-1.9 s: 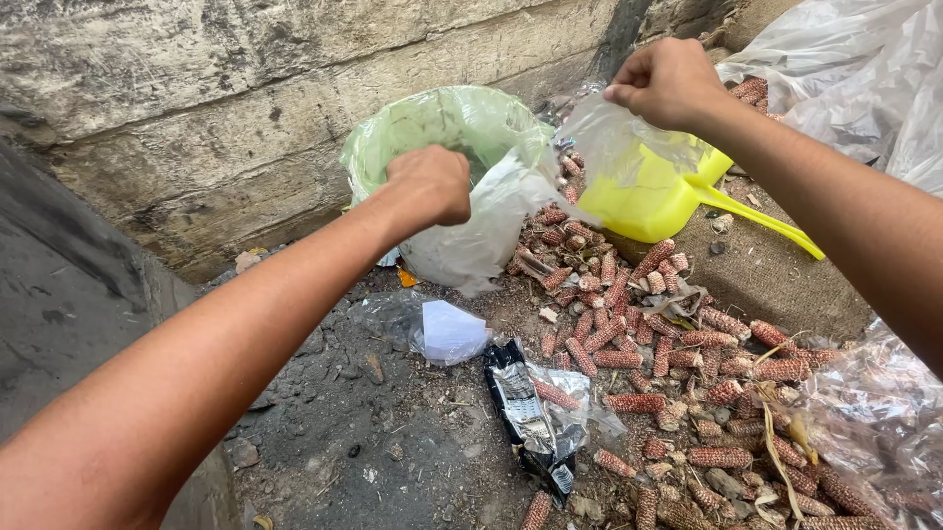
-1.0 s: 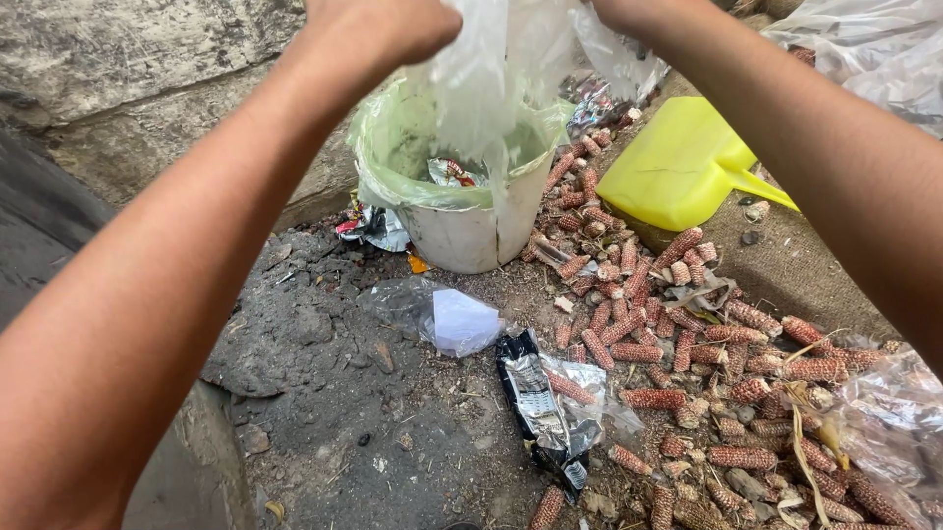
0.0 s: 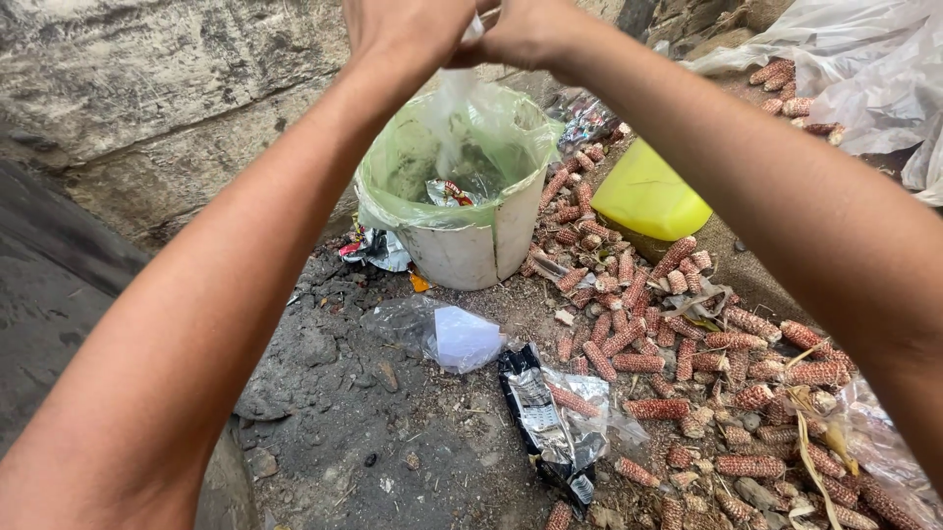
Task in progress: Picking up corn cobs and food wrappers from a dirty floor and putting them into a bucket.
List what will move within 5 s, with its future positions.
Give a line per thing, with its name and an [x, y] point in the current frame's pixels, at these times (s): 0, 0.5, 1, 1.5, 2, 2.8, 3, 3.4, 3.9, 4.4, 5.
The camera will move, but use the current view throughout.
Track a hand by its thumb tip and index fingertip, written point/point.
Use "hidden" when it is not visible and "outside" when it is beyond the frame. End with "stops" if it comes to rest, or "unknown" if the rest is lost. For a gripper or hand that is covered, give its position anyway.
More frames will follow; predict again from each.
translucent white plastic bag: [458, 91] [473, 119] [444, 96] [432, 106] [467, 210] stops
crumpled grey-brown scrap: [698, 305] [698, 305] [698, 305] [698, 305] [698, 305] [698, 305] [698, 305] [698, 305] [698, 305] [698, 305] [698, 325]
left hand: [476, 4]/[451, 9] [456, 43]/[438, 42] [410, 112]/[362, 66] [444, 119]/[426, 96] [430, 165]/[402, 172] [481, 159]/[456, 138] [528, 155]/[530, 141] [618, 206]/[634, 197] [684, 280]/[700, 279] [687, 341]/[686, 342] [662, 326]/[664, 326]
right hand: [446, 64]/[456, 31] [472, 74]/[462, 73] [478, 79]/[453, 53] [426, 101]/[414, 89] [455, 130]/[442, 103] [509, 131]/[500, 123] [559, 141]/[552, 133] [653, 191]/[653, 180] [734, 278]/[732, 273] [764, 330]/[737, 298] [747, 332]/[737, 318]

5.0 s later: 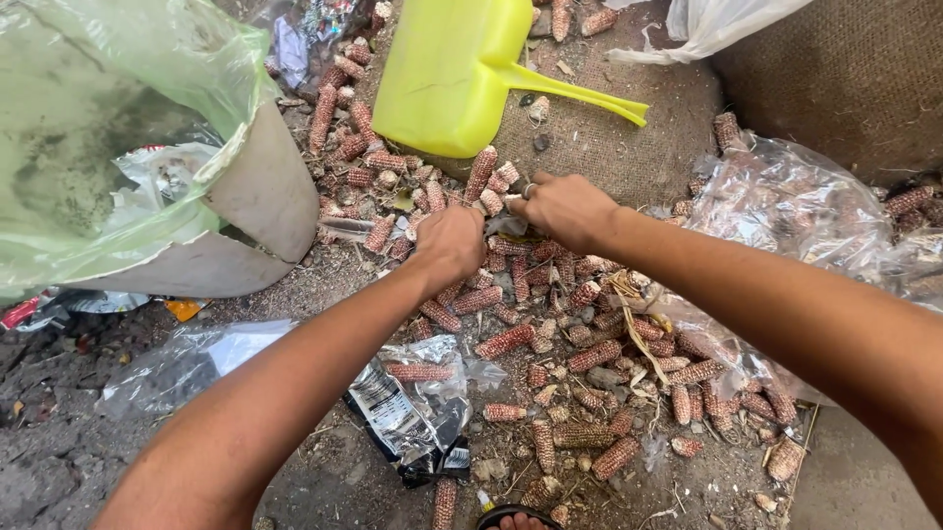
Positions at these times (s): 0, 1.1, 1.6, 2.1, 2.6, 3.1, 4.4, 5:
crumpled grey-brown scrap: [505, 224] [429, 135] [193, 42] [129, 142] hidden hidden hidden hidden
left hand: [466, 243]/[468, 242] [403, 163]/[383, 160] [122, 64]/[96, 57] [25, 154]/outside [80, 179]/[18, 143] [116, 159]/[66, 115] [341, 187]/[333, 164] [343, 216]/[351, 210]
right hand: [541, 222]/[530, 210] [444, 135]/[438, 119] [191, 63]/[189, 36] [102, 126]/[93, 116] [106, 144]/[83, 128] [123, 115]/[107, 101] [383, 159]/[379, 151] [372, 195]/[372, 187]

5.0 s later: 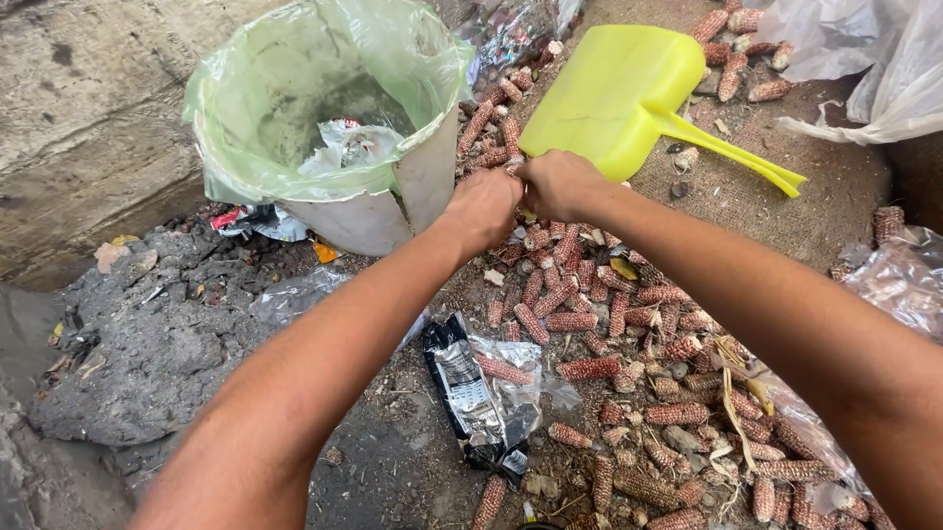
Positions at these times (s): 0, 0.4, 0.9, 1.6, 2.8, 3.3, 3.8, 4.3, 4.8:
narrow clear wrapper with brown stripe: hidden hidden hidden hidden [460, 115] [339, 90] [344, 134] [351, 148] hidden
left hand: [498, 208]/[505, 205] [486, 213]/[499, 215] [473, 232]/[488, 226] [476, 221]/[488, 216] [391, 109]/[393, 85] [273, 98]/[268, 73] [305, 137]/[305, 115] [342, 160]/[324, 130] [362, 142]/[346, 109]
right hand: [529, 197]/[530, 190] [514, 210]/[521, 206] [530, 212]/[528, 217] [521, 214]/[520, 213] [515, 122]/[522, 122] [402, 109]/[403, 104] [362, 120]/[357, 116] [365, 163]/[358, 141] [369, 135]/[371, 114]

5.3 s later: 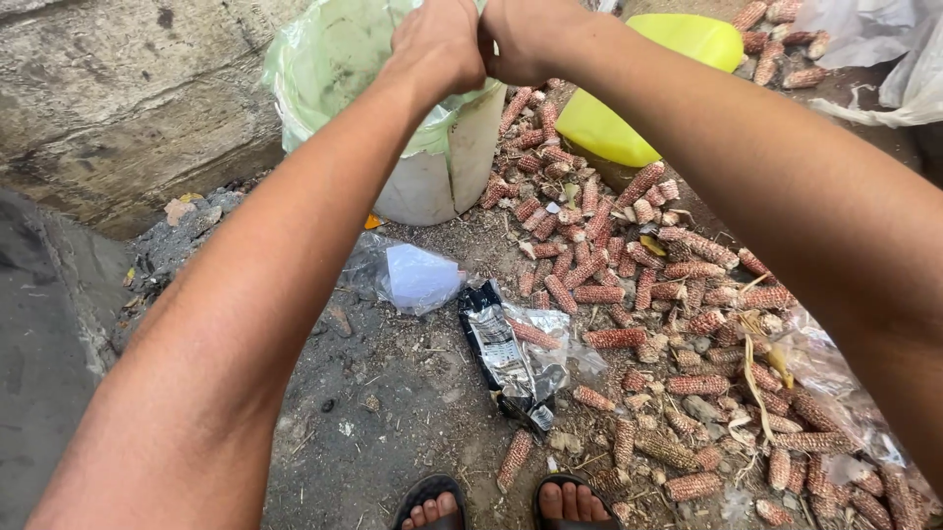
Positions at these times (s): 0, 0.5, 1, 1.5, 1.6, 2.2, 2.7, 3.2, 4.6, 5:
small clear plastic scrap: [588, 361] [588, 361] [588, 361] [588, 361] [588, 361] [577, 360] [566, 360] [542, 301] hidden hidden
left hand: [473, 72]/[471, 52] [519, 199]/[516, 184] [525, 285]/[526, 272] [518, 340]/[536, 336] [521, 350]/[536, 344] [510, 349]/[534, 350] [553, 376]/[544, 358] [528, 306]/[521, 300] [398, 101]/[380, 92] [396, 88]/[387, 89]
right hand: [493, 67]/[500, 55] [541, 198]/[557, 195] [547, 288]/[559, 287] [580, 353]/[600, 356] [589, 364]/[605, 365] [589, 370]/[607, 381] [587, 356]/[595, 362] [556, 295]/[553, 290] [435, 77]/[440, 77] unknown

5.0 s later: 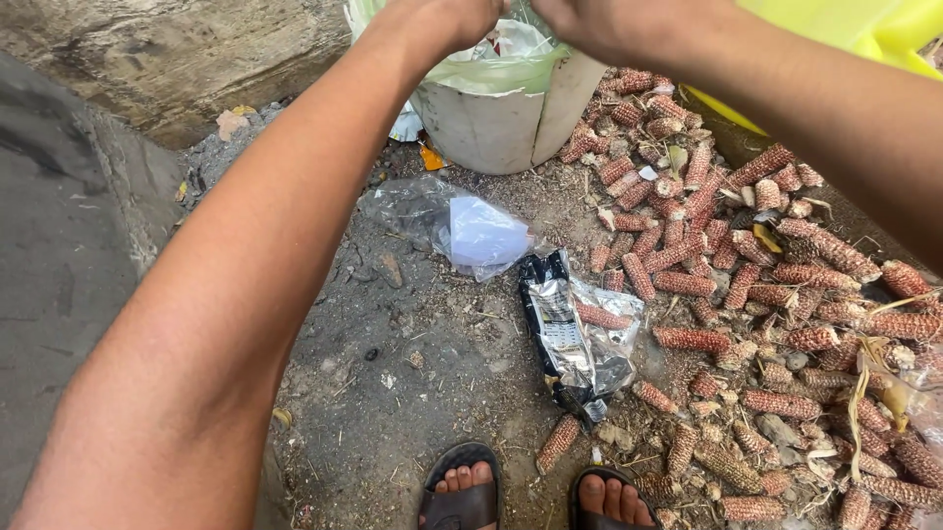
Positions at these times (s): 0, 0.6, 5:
clear bag with white paper inside: [469, 231] [465, 231] outside
left hand: [507, 5]/[494, 5] [519, 52]/[490, 42] unknown

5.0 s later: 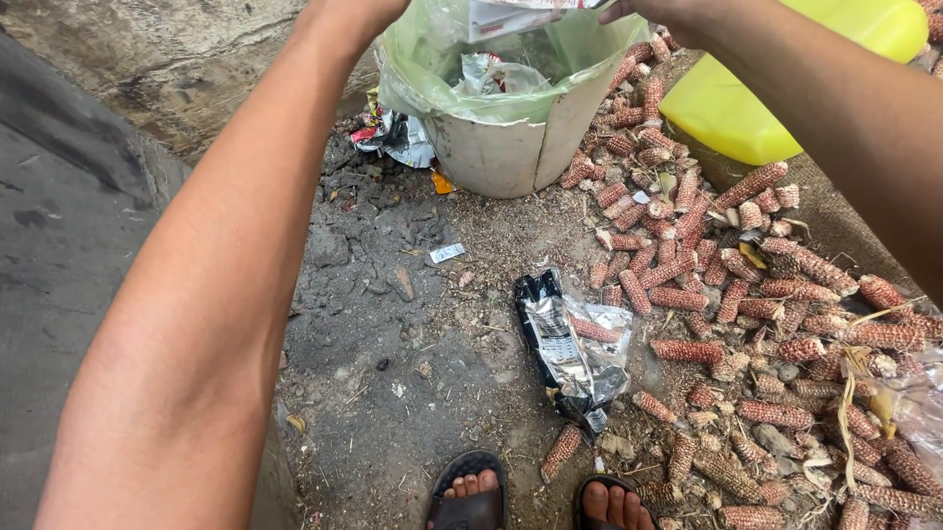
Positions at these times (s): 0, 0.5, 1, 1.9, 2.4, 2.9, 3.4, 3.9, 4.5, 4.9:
clear bag with white paper inside: [508, 18] [507, 35] [506, 53] [504, 83] stops

